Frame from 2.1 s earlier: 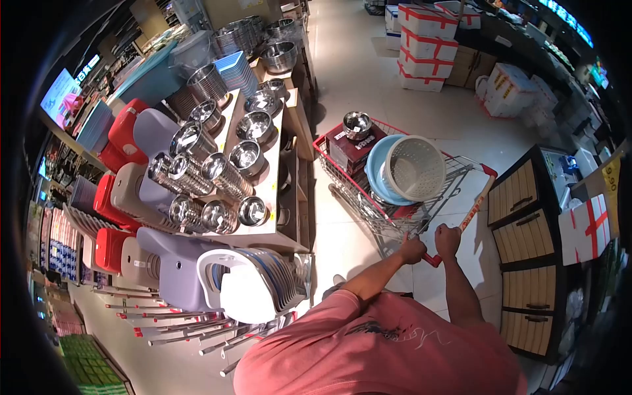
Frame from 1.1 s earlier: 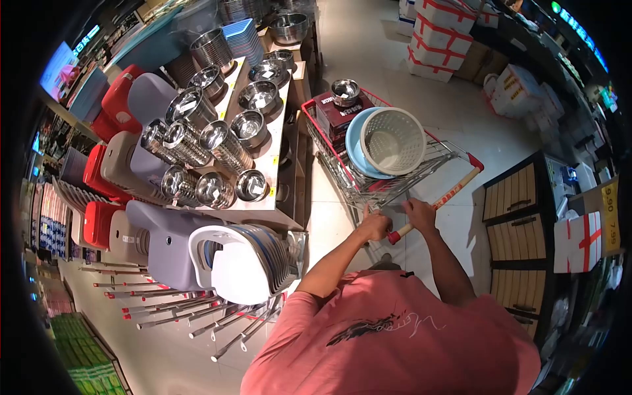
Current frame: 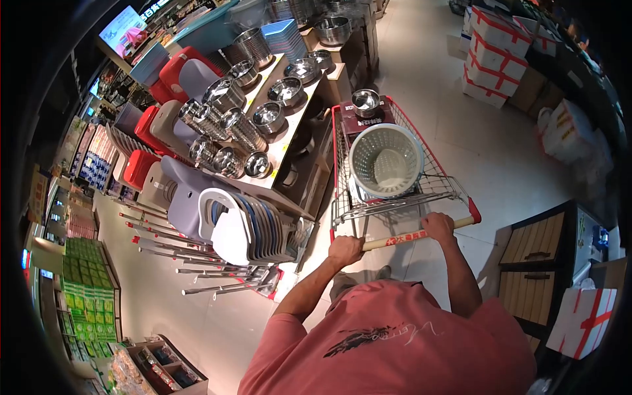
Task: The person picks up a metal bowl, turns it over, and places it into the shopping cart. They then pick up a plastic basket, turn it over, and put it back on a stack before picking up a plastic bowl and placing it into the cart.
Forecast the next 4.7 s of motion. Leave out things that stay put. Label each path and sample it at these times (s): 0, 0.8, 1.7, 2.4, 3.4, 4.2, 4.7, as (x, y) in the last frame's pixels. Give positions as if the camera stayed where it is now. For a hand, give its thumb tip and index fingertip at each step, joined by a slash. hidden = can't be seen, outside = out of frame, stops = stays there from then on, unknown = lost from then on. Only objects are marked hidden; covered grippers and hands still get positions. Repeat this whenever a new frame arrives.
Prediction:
red-trimmed wire shopping cart: (387, 173) (379, 177) (385, 184) (385, 200) (391, 185) (394, 205) (377, 233)
left hand: (364, 250)/(358, 247) (331, 256)/(326, 251) (336, 256)/(328, 253) (330, 261)/(325, 260) (327, 248)/(320, 246) (331, 268)/(325, 267) (328, 294)/(326, 292)
right hand: (424, 217)/(430, 224) (403, 240)/(412, 256) (410, 240)/(419, 246) (415, 250)/(421, 254) (402, 243)/(413, 253) (414, 259)/(418, 261) (415, 273)/(418, 274)

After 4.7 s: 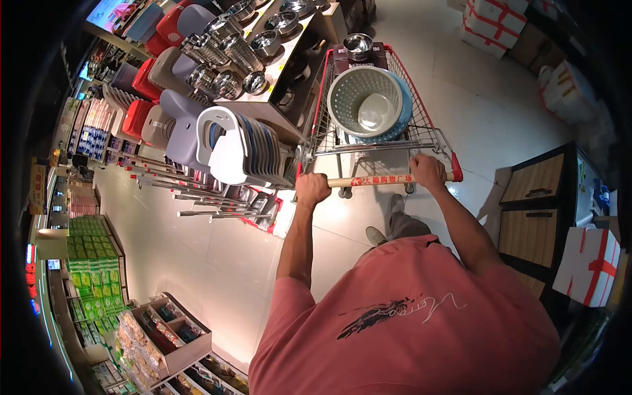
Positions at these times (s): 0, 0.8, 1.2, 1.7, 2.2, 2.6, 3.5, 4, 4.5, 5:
red-trimmed wire shopping cart: (370, 117) (386, 150) (404, 172) (420, 214) (427, 258) (423, 280) (430, 297) (433, 291) (426, 271) (418, 264)
left hand: (323, 184)/(321, 184) (343, 236)/(341, 237) (379, 272)/(377, 274) (418, 304)/(416, 306) (446, 318)/(441, 320) (454, 329)/(448, 325) (469, 330)/(462, 327) (476, 323)/(471, 323) (486, 304)/(478, 307) (480, 292)/(474, 295)
right hand: (411, 158)/(416, 163) (426, 211)/(433, 214) (454, 228)/(458, 227) (474, 234)/(475, 232) (486, 229)/(489, 220) (485, 223)/(490, 211) (483, 229)/(485, 219) (486, 205)/(494, 188) (471, 186)/(475, 168) (451, 176)/(451, 168)

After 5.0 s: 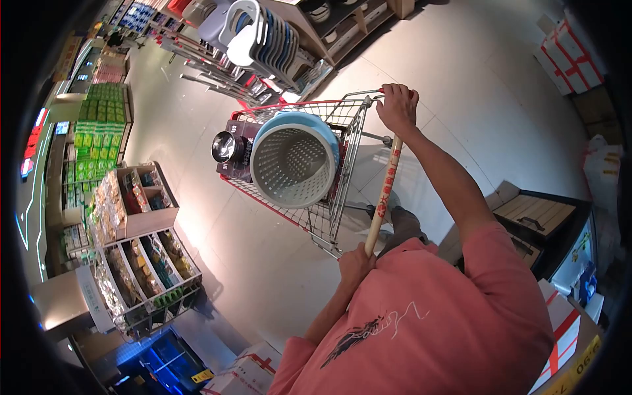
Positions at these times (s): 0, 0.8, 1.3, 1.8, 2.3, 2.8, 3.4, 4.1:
red-trimmed wire shopping cart: (301, 166) (312, 156) (296, 166) (273, 168) (241, 151) (217, 131) (199, 124) (183, 120)
left hand: (372, 253)/(364, 251) (352, 243)/(348, 238) (325, 241)/(313, 233) (294, 238)/(290, 233) (252, 222)/(252, 222) (219, 198)/(219, 198) (189, 171)/(189, 170) (174, 152)/(174, 153)
right hand: (381, 100)/(384, 92) (375, 106)/(377, 109) (360, 125)/(363, 125) (344, 131)/(350, 130) (308, 118)/(315, 120) (270, 104)/(273, 103) (239, 94)/(244, 91) (216, 82)/(225, 78)

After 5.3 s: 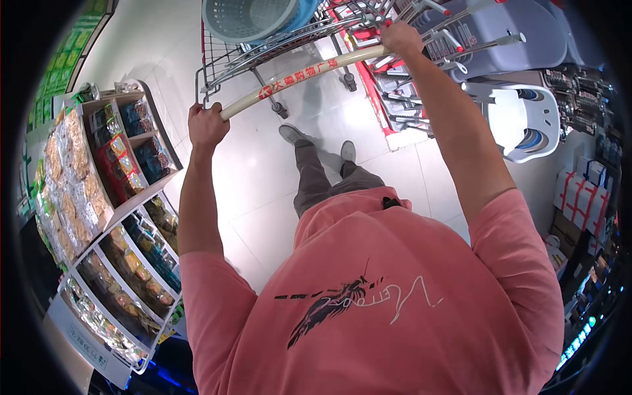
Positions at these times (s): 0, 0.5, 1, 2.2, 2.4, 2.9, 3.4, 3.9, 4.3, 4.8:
red-trimmed wire shopping cart: (276, 30) outside outside outside outside hidden hidden hidden hidden hidden
left hand: (222, 114)/(219, 114) (189, 68)/(188, 68) (175, 31)/(175, 31) outside outside outside outside outside unknown
right hand: (385, 28)/(393, 34) outside/(325, 5) outside outside outside outside outside unknown

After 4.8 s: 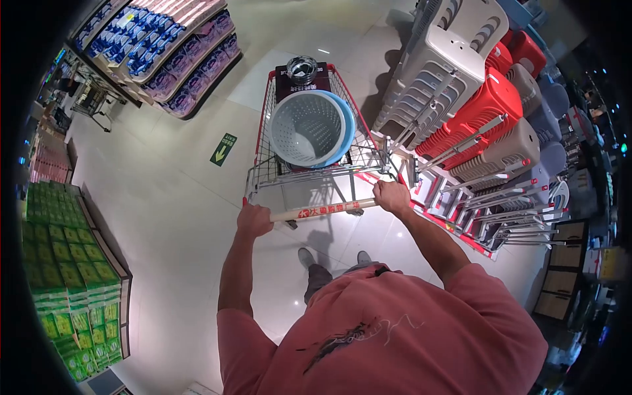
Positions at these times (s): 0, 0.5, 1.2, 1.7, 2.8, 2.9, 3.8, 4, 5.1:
red-trimmed wire shopping cart: (311, 140) (313, 113) (313, 85) (318, 69) (336, 42) (336, 40) (346, 28) (350, 24) (354, 18)
left hand: (267, 221)/(264, 220) (254, 172)/(251, 171) (252, 119)/(250, 118) (259, 83)/(259, 83) (286, 36)/(285, 36) (288, 34)/(287, 34) (306, 15)/(306, 15) (312, 11)/(312, 11) (325, 2)/(326, 3)
right hand: (377, 184)/(381, 192) (361, 152)/(365, 162) (352, 106)/(354, 115) (346, 76)/(349, 86) (353, 36)/(354, 45) (354, 34)/(355, 43) (363, 18)/(363, 25) (367, 15)/(367, 21) (375, 8)/(375, 12)

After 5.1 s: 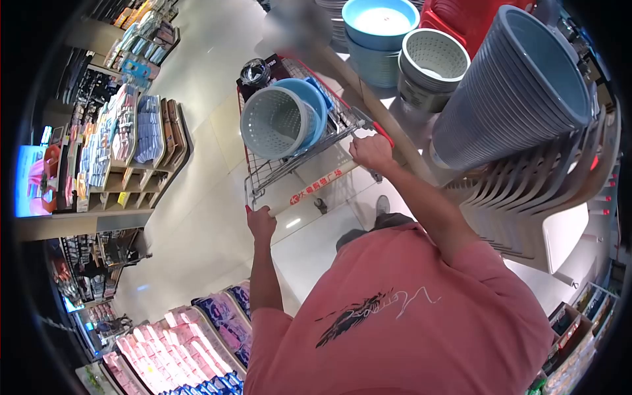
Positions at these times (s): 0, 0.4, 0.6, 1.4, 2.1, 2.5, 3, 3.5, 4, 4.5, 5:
gray perforated plastic basket: (275, 122) (275, 122) (275, 122) (274, 119) (277, 115) (282, 110) (267, 101) (345, 28) (435, 33) (433, 55) (433, 55)
gray perforated plastic basket: hidden hidden hidden hidden hidden hidden hidden (272, 103) (272, 103) (267, 105) (249, 81)
left hand: (269, 217)/(269, 213) (263, 189)/(259, 184) (251, 151)/(247, 151) (252, 139)/(247, 142) (251, 141)/(259, 141) (259, 133)/(261, 132) (231, 122)/(233, 119) (293, 37)/(297, 32) (399, 22)/(402, 20) (290, 82)/(285, 79) (238, 113)/(228, 105)
right hand: (354, 145)/(362, 151) (348, 120)/(354, 125) (320, 100)/(325, 104) (301, 104)/(309, 98) (298, 94)/(306, 91) (308, 91)/(315, 88) (295, 78)/(302, 77) (383, 33)/(397, 19) (460, 44)/(483, 43) (342, 73)/(348, 67) (289, 73)/(289, 63)

